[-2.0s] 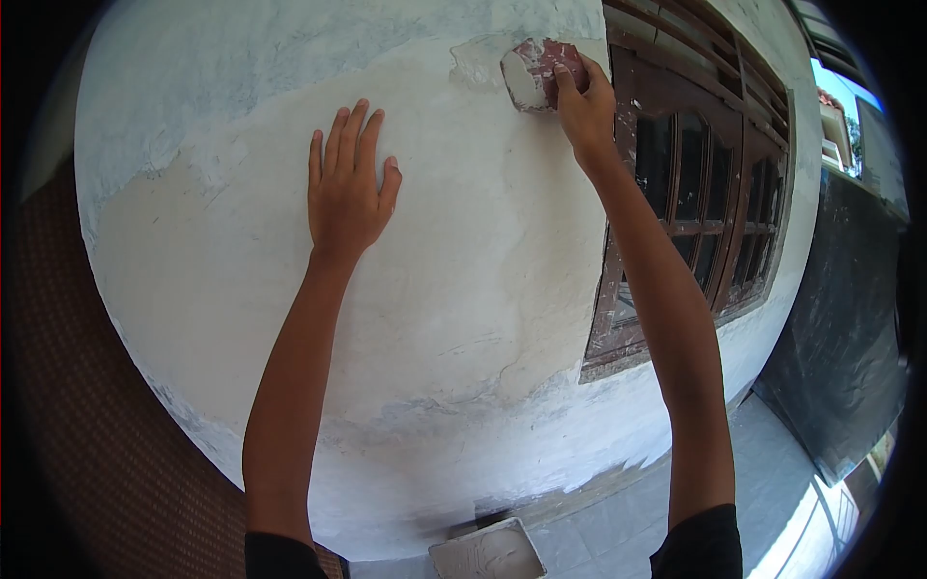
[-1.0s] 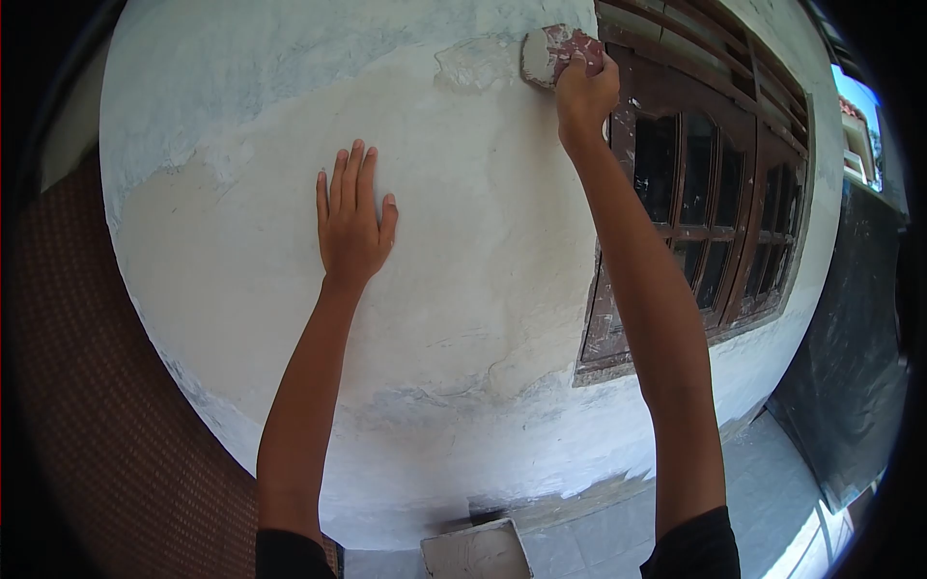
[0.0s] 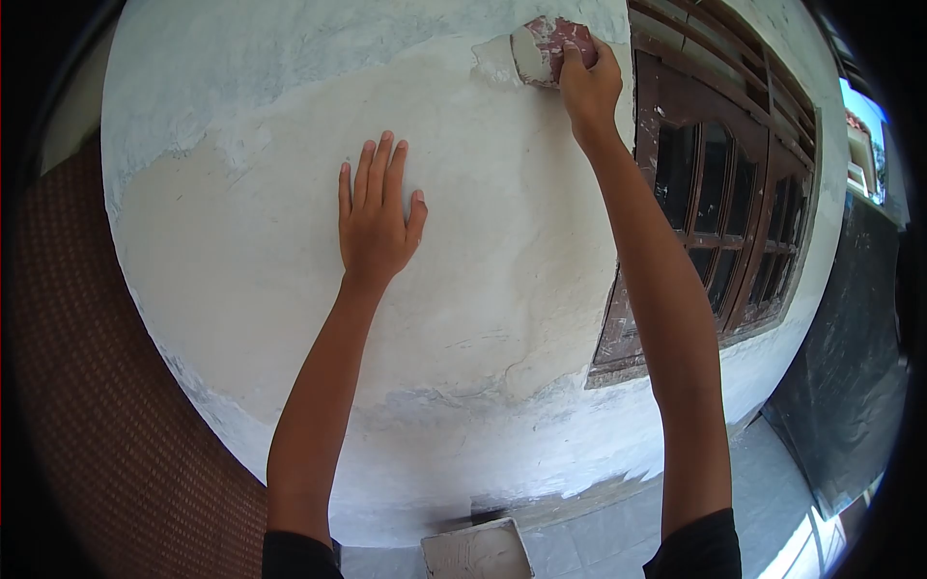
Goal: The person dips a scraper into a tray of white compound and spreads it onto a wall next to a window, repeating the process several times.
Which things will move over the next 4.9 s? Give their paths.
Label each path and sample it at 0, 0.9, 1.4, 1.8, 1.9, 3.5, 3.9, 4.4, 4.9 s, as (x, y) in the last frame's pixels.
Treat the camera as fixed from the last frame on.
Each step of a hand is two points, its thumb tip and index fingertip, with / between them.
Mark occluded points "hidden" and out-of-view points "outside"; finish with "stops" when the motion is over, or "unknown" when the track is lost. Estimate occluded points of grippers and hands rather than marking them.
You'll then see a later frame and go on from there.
red scraper smeared with white compound: (552, 52) (553, 62) (583, 56) (571, 71) (613, 70) (567, 63) (591, 60) (613, 78) (560, 71)
right hand: (567, 38)/(579, 30) (569, 53)/(577, 42) (600, 56)/(611, 47) (603, 65)/(610, 56) (619, 67)/(628, 63) (583, 58)/(589, 52) (611, 58)/(615, 56) (618, 73)/(625, 69) (579, 66)/(585, 57)

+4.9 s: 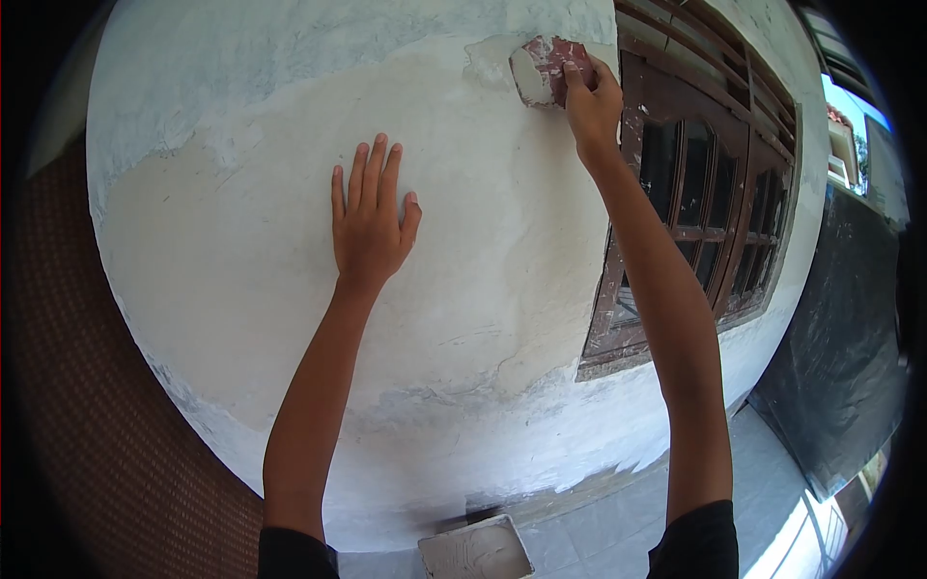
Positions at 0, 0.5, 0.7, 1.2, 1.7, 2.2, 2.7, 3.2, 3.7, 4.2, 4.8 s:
red scraper smeared with white compound: (549, 71) (594, 73) (534, 81) (555, 98) (585, 204) (497, 448) (495, 547) (473, 574) outside outside outside
left hand: (403, 196)/(397, 150) (405, 211)/(401, 166) (407, 218)/(404, 173) (421, 252)/(410, 207) (418, 308)/(410, 262) (398, 470)/(393, 451) (413, 566)/(409, 560) outside outside outside outside
right hand: (568, 66)/(573, 57) (604, 67)/(609, 71) (551, 78)/(559, 67) (568, 97)/(579, 92) (604, 204)/(606, 197) (508, 444)/(508, 435) (502, 543)/(504, 537) (477, 572)/(477, 566) outside/(463, 574) outside/(462, 574) outside/(449, 575)

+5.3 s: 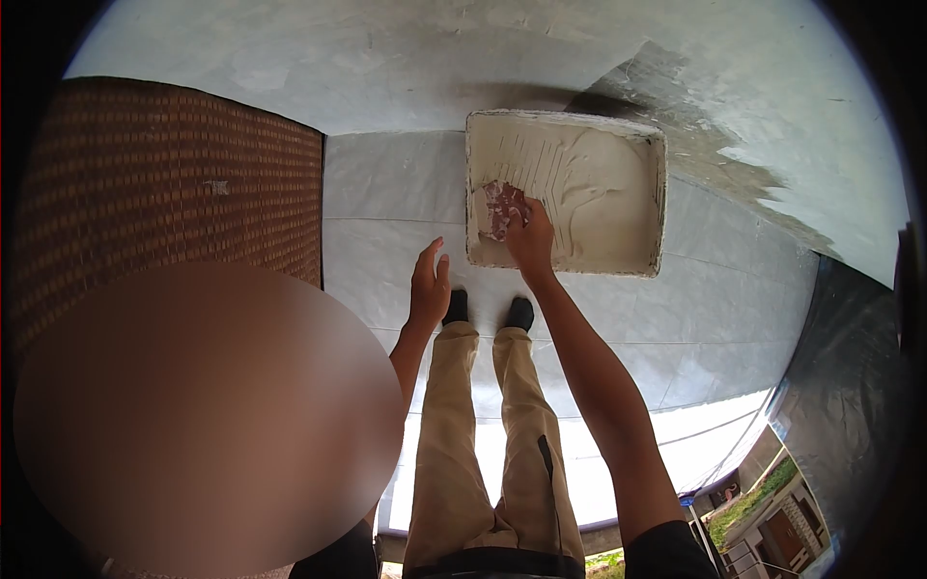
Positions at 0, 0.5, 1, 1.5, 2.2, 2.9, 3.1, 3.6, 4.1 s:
red scraper smeared with white compound: (503, 210) (504, 205) (524, 216) hidden hidden hidden hidden hidden hidden
right hand: (512, 210)/(522, 198) (518, 202)/(523, 191) (543, 211)/(533, 208) unknown

